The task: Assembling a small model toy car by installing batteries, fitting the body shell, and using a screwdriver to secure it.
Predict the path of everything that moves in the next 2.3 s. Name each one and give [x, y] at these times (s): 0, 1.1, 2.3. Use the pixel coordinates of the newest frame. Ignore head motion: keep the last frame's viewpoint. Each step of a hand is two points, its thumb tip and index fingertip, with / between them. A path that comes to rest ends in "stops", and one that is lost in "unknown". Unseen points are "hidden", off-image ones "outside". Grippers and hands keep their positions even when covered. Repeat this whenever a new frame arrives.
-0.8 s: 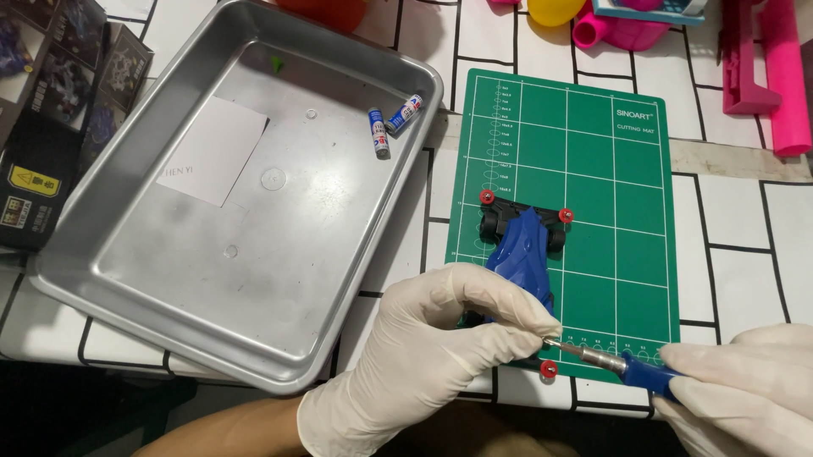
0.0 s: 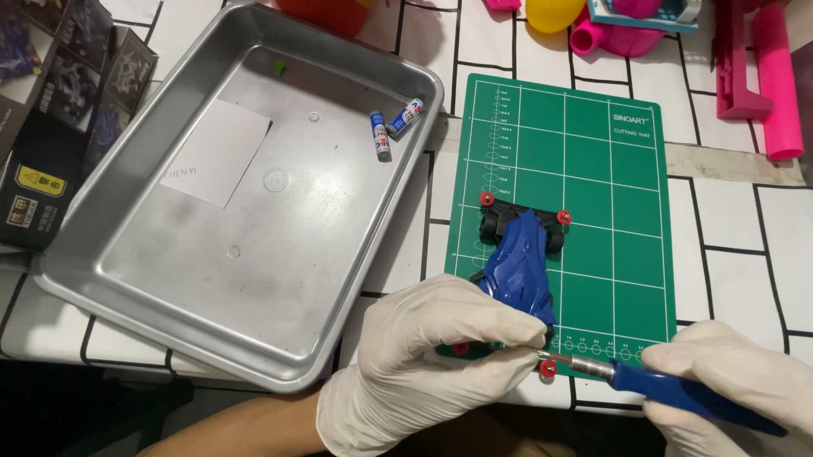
blue-handled screwdriver: [661, 387] [581, 348] [498, 344]
left hand: [550, 338]/[528, 326] [450, 322]/[469, 288] [467, 356]/[462, 331]
right hand: [654, 378]/[671, 380] [608, 359]/[593, 320] [554, 351]/[501, 330]

